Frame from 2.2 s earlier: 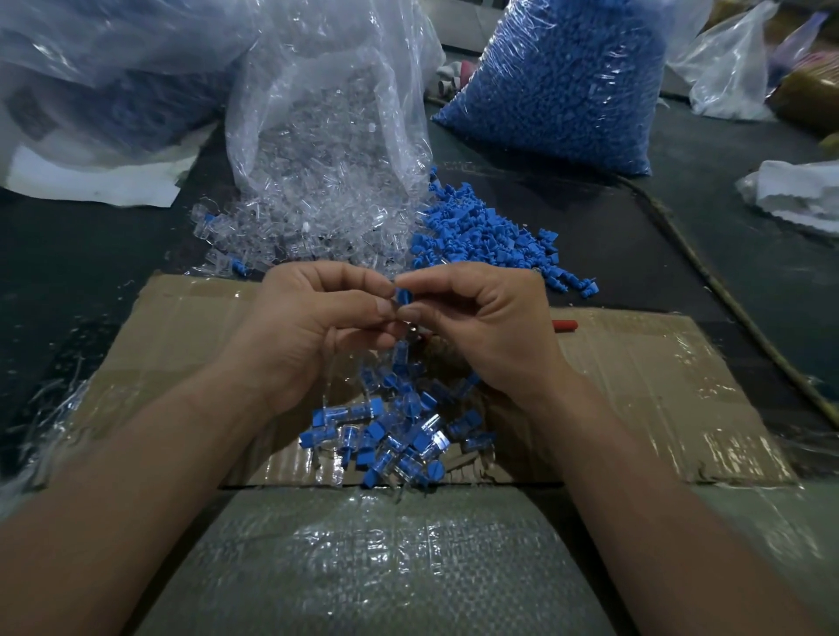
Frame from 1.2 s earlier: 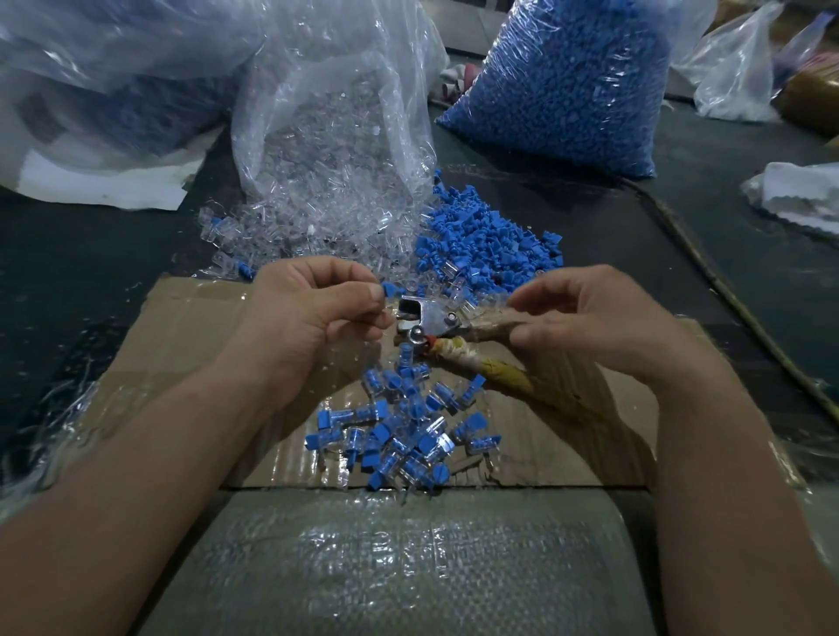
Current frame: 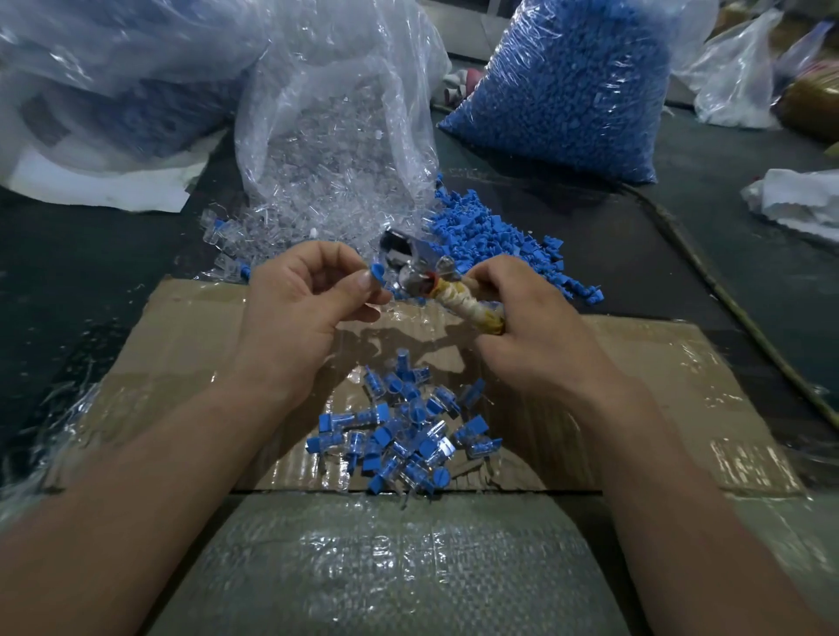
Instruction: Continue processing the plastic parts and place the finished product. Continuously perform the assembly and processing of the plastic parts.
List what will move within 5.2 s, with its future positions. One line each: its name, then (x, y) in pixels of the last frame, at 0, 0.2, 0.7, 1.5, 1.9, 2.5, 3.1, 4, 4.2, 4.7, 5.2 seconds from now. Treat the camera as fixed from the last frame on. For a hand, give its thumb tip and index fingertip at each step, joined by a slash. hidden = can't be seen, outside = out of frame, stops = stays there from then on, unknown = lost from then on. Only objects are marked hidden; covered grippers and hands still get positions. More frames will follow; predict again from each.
pliers with red and yellow-wrapped handles: (448, 290) (442, 295) (439, 298) (457, 336) (459, 345) (469, 349) stops
clear plastic housing: hidden hidden hidden hidden hidden hidden (338, 274) (364, 289) (359, 288) (363, 289) (366, 285)
left hand: (372, 280)/(373, 271) (374, 281)/(374, 270) (372, 282)/(371, 273) (426, 381)/(433, 368) (317, 263)/(325, 228) (341, 279)/(329, 271) (336, 269)/(339, 271) (367, 296)/(365, 283) (357, 309)/(365, 283) (363, 316)/(372, 278) (359, 298)/(378, 270)
right hand: (467, 329)/(462, 294) (448, 331)/(452, 296) (451, 338)/(453, 316) (458, 374)/(450, 312) (458, 377)/(452, 307) (475, 313)/(476, 296) (534, 271)/(537, 277) (531, 297)/(530, 275) (543, 294)/(534, 274) (542, 289)/(537, 288) (549, 256)/(537, 268)

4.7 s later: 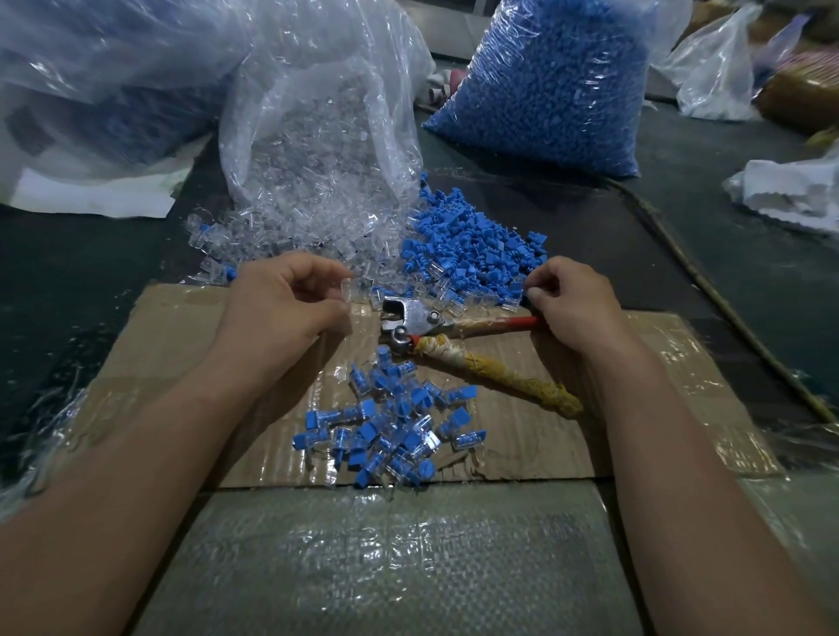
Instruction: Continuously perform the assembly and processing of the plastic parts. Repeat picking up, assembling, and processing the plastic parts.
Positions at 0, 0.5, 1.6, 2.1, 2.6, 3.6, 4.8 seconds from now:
pliers with red and yellow-wrapped handles: (455, 344) (455, 344) (455, 344) (455, 344) (455, 344) (451, 341) (441, 278)
clear plastic housing: (349, 287) (351, 283) (387, 303) (377, 300) (385, 303) (372, 293) (364, 270)
small blue plastic insert: hidden (528, 267) (395, 301) (383, 300) (390, 301) (368, 288) (362, 275)
left hand: (350, 314)/(357, 275) (345, 296)/(362, 267) (392, 307)/(396, 288) (383, 303)/(380, 299) (377, 312)/(379, 296) (366, 296)/(367, 283) (355, 284)/(355, 274)
right hand: (527, 283)/(522, 282) (531, 250)/(520, 262) (386, 297)/(400, 301) (374, 316)/(370, 276) (387, 313)/(383, 278) (448, 311)/(450, 287) (464, 308)/(463, 275)

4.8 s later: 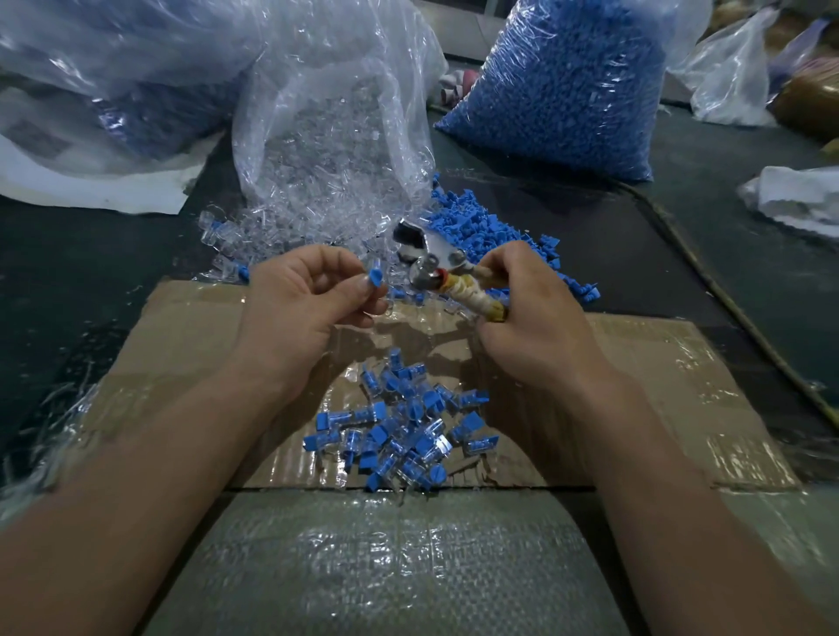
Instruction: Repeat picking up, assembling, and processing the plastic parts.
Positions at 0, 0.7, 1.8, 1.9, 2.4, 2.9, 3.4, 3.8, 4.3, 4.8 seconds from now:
pliers with red and yellow-wrapped handles: (454, 281) (440, 299) (454, 326) (454, 326) (457, 334) (460, 339) stops
clear plastic housing: (378, 271) (379, 273) (397, 368) hidden hidden hidden hidden hidden hidden hidden
small blue plastic insert: (375, 277) (372, 273) (399, 359) hidden hidden hidden hidden hidden hidden hidden
left hand: (368, 285)/(368, 275) (370, 279)/(372, 271) (383, 360)/(395, 340) (384, 380)/(399, 360) (346, 289)/(344, 256) (348, 287)/(350, 262) (355, 287)/(344, 261) (357, 288)/(339, 238) (357, 289)/(344, 270) (348, 284)/(348, 268)
right hand: (476, 311)/(476, 278) (450, 327)/(451, 305) (443, 354)/(454, 320) (439, 357)/(455, 319) (443, 369)/(455, 298) (459, 313)/(462, 303) (479, 292)/(479, 292) (483, 290)/(486, 294) (484, 291)/(485, 293) (504, 278)/(506, 283)

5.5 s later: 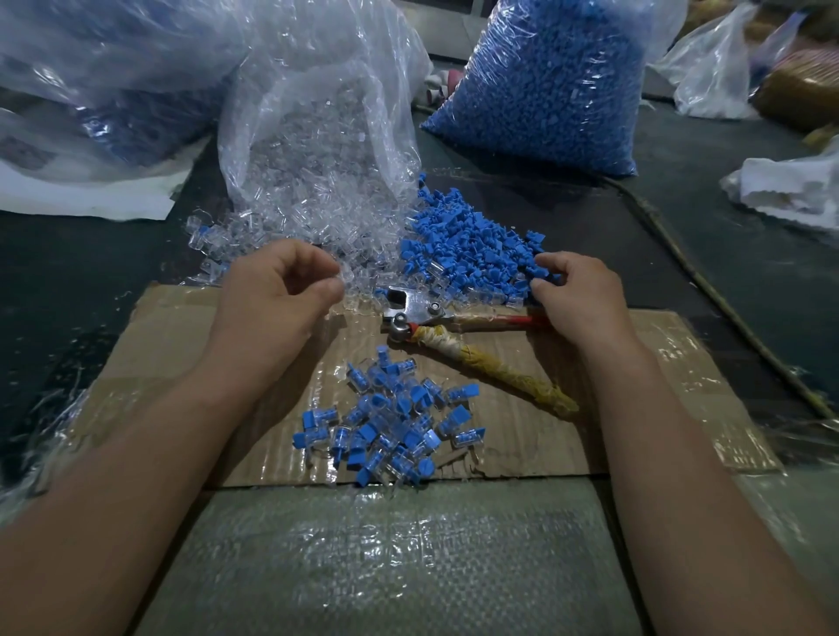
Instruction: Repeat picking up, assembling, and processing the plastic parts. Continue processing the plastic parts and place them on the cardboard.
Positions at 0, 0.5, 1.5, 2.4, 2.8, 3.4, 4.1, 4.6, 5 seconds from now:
clear plastic housing: (343, 275) (352, 279) (380, 297) (395, 304) (391, 301) (384, 299) (383, 307) (384, 308) (382, 301)
small blue plastic insert: hidden hidden (429, 274) (400, 304) (395, 297) (389, 295) (388, 306) (389, 308) (382, 295)
left hand: (341, 282)/(341, 269) (344, 280)/(344, 269) (375, 298)/(372, 292) (397, 317)/(389, 297) (392, 312)/(388, 293) (383, 310)/(379, 295) (383, 311)/(378, 303) (387, 317)/(388, 306) (373, 306)/(369, 298)
right hand: (530, 274)/(533, 250) (520, 276)/(517, 265) (418, 287)/(414, 261) (381, 316)/(381, 289) (399, 294)/(381, 278) (383, 308)/(383, 260) (384, 317)/(379, 277) (386, 319)/(382, 282) (469, 316)/(475, 287)

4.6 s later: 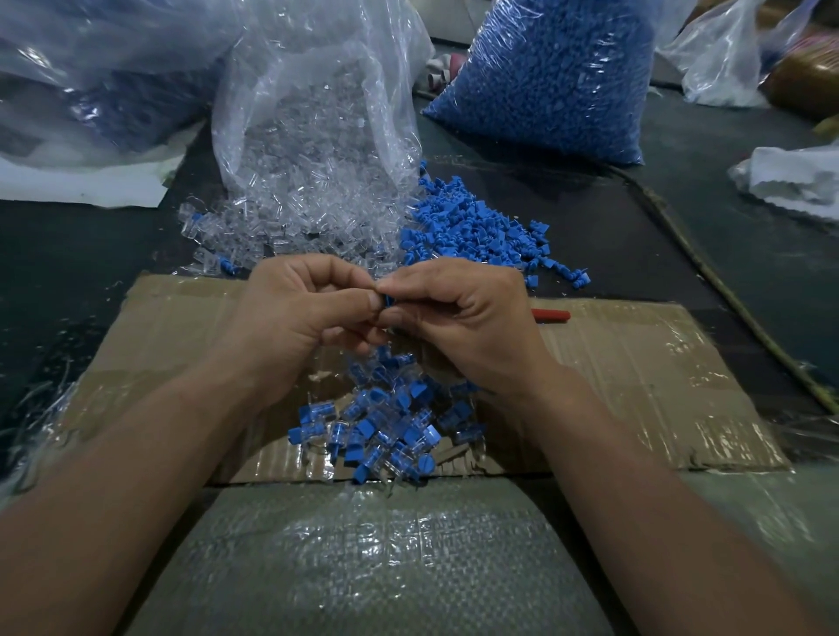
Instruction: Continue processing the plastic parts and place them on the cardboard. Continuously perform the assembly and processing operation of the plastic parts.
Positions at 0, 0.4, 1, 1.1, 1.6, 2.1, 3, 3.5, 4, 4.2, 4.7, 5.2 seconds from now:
pliers with red and yellow-wrapped handles: (549, 315) (549, 315) (449, 325) (447, 322) (452, 267) (427, 283) (423, 288) (448, 304) (446, 335) (446, 335) (448, 337) (458, 343)
clear plastic housing: (381, 300) (379, 293) (377, 288) (377, 286) (359, 258) (364, 261) (361, 266) (368, 271) hidden hidden hidden hidden
small blue plastic insert: (387, 300) (379, 286) (374, 283) (375, 281) (358, 265) (357, 264) (354, 266) (363, 263) hidden hidden hidden hidden
clear plastic housing: hidden hidden hidden hidden hidden hidden hidden hidden hidden hidden (356, 291) (355, 267)
left hand: (385, 309)/(386, 298) (370, 298)/(366, 290) (366, 293)/(363, 283) (366, 292)/(363, 282) (353, 275)/(351, 266) (357, 271)/(353, 260) (352, 270)/(352, 264) (351, 266)/(359, 260) (375, 308)/(373, 304) (349, 286)/(345, 257) (356, 284)/(356, 272) (350, 282)/(357, 262)
right hand: (384, 311)/(379, 273) (470, 309)/(476, 278) (466, 356)/(454, 308) (461, 349)/(464, 328) (472, 305)/(472, 275) (449, 321)/(442, 284) (429, 327)/(438, 305) (451, 346)/(448, 300) (443, 387)/(444, 309) (445, 387)/(444, 307) (447, 348)/(444, 305) (517, 257)/(519, 263)

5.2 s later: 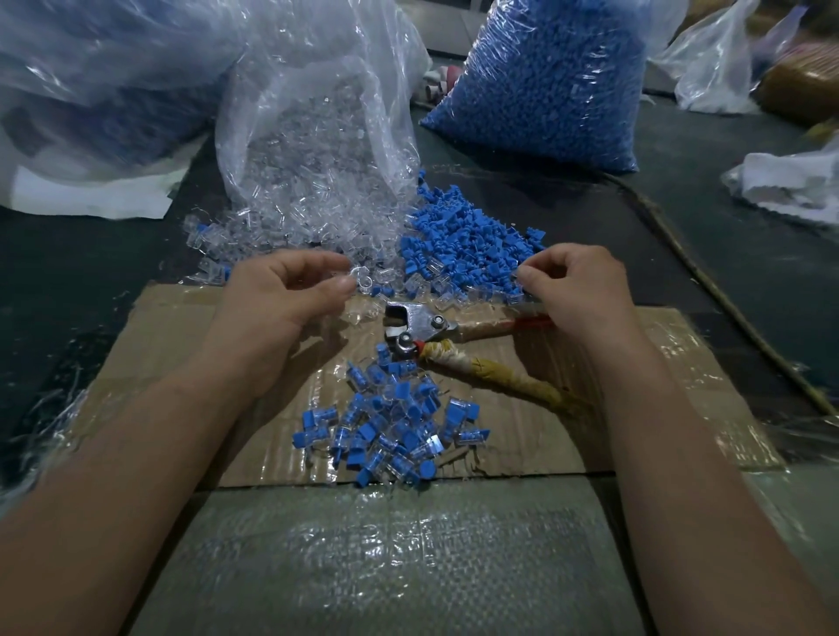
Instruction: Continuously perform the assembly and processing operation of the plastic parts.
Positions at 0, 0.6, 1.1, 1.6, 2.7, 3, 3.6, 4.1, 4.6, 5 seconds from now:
clear plastic housing: (357, 274) (367, 287) (368, 284) (371, 289) (382, 299) (384, 301) (387, 300) (385, 298) stops
small blue plastic insert: hidden hidden hidden (492, 247) (411, 279) (400, 279) (394, 292) (390, 293) stops
left hand: (352, 288)/(359, 269) (369, 311)/(373, 283) (375, 302)/(372, 282) (373, 310)/(376, 282) (378, 304)/(374, 294) (382, 307)/(378, 297) (387, 306)/(385, 294) stops
right hand: (515, 263)/(516, 269) (477, 270)/(472, 256) (481, 267)/(472, 265) (503, 239)/(491, 236) (412, 283)/(386, 272) (402, 290)/(382, 265) (386, 307)/(377, 278) (387, 301)/(378, 273) (388, 296)/(379, 268) (393, 293)/(380, 263)

